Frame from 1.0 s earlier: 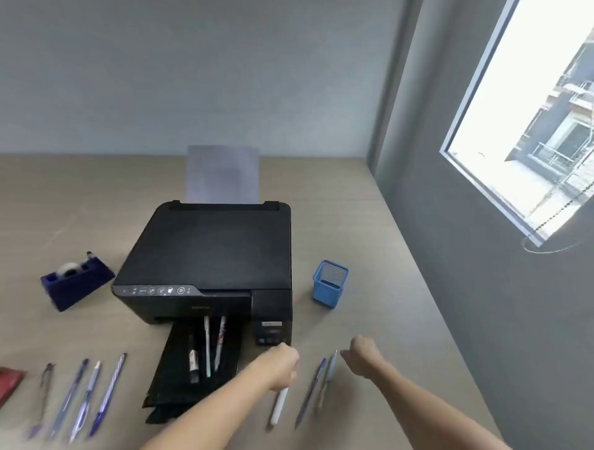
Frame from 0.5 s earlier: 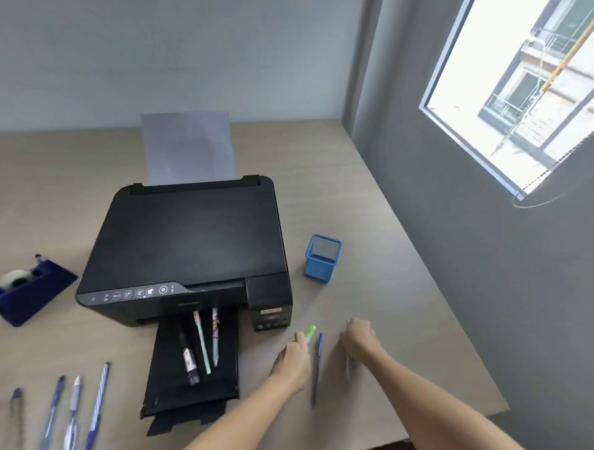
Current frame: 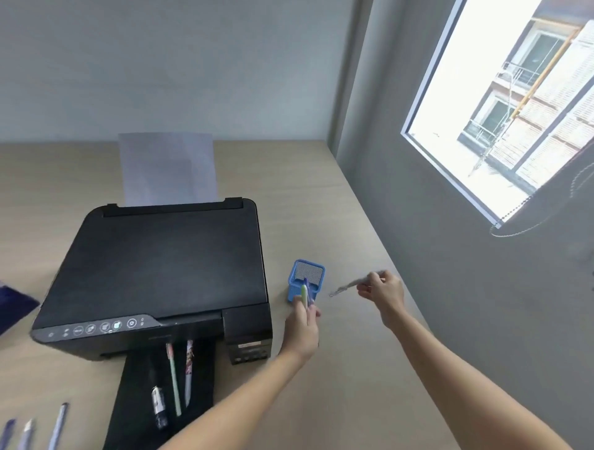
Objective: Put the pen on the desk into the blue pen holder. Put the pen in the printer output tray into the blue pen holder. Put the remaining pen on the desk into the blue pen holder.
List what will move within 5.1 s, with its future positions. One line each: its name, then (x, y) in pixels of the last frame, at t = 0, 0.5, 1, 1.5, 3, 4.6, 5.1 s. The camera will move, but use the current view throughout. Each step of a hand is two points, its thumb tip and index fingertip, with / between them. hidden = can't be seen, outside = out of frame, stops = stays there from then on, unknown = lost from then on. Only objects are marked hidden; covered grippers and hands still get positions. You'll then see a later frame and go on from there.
clear gray pen: (355, 283) (325, 269) (315, 272) (315, 272) hidden hidden hidden
black marker with white label: (158, 398) (158, 398) hidden hidden (308, 273) hidden hidden
red and white patterned pen: (188, 371) (188, 371) (188, 371) (192, 359) (318, 270) hidden hidden
translucent blue pen: (6, 437) (6, 437) (6, 437) (6, 437) (6, 437) (6, 437) outside
silver and purple click pen: (25, 437) (25, 437) (25, 437) (25, 437) (25, 437) (25, 437) (8, 445)
blue and white ballpoint pen: (58, 428) (58, 428) (58, 428) (58, 428) (58, 428) (83, 447) (29, 430)
left hand: (309, 303)/(311, 309) (305, 272)/(305, 265) (158, 383)/(163, 386) (151, 380)/(138, 372) (294, 269)/(297, 262) outside outside
right hand: (372, 279)/(368, 280) (326, 267)/(321, 269) (249, 360)/(250, 362) (195, 374)/(201, 372) (316, 271)/(318, 275) (60, 430)/(71, 423) outside/(31, 441)

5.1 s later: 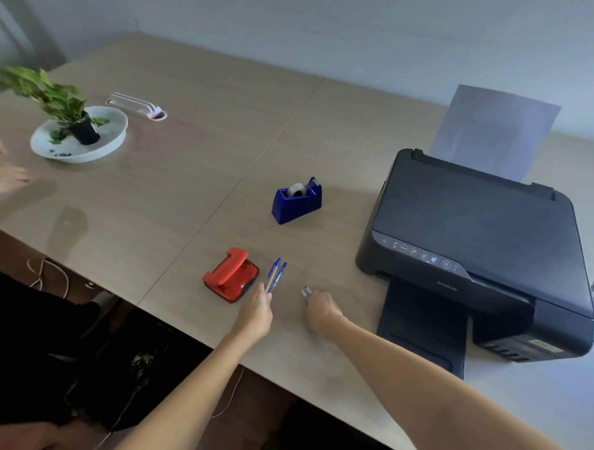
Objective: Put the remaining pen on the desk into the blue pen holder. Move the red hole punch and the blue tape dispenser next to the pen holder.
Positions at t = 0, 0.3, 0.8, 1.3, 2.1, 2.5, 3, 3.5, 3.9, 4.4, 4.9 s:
tan pen with blue cap: (271, 277) (322, 225) outside hidden hidden hidden hidden hidden hidden hidden hidden
translucent blue pen: (278, 278) (325, 226) outside hidden hidden hidden hidden hidden hidden hidden hidden
silver and purple click pen: (305, 294) (349, 248) outside outside hidden hidden hidden hidden hidden hidden hidden
blue and white ballpoint pen: (309, 291) (351, 248) outside outside hidden hidden hidden hidden hidden hidden hidden
red hole punch: (231, 275) (231, 275) (231, 275) (231, 275) (231, 275) (231, 275) (240, 278) (245, 244) (410, 226) outside (590, 374)
blue tape dispenser: (297, 202) (297, 202) (297, 202) (297, 202) (297, 202) (297, 202) (295, 204) (299, 194) (461, 138) outside outside
left hand: (267, 293)/(265, 296) (304, 240)/(308, 243) (593, 253)/(586, 259) outside (513, 191)/(513, 176) (275, 234)/(265, 220) (245, 282)/(236, 268) (249, 248)/(239, 245) (428, 236)/(415, 219) outside outside/(588, 357)
right hand: (316, 303)/(314, 300) (351, 250)/(363, 265) outside outside (584, 175)/(572, 173) (360, 168)/(355, 167) (301, 206)/(290, 186) (296, 194)/(304, 178) (474, 135)/(504, 120) outside outside

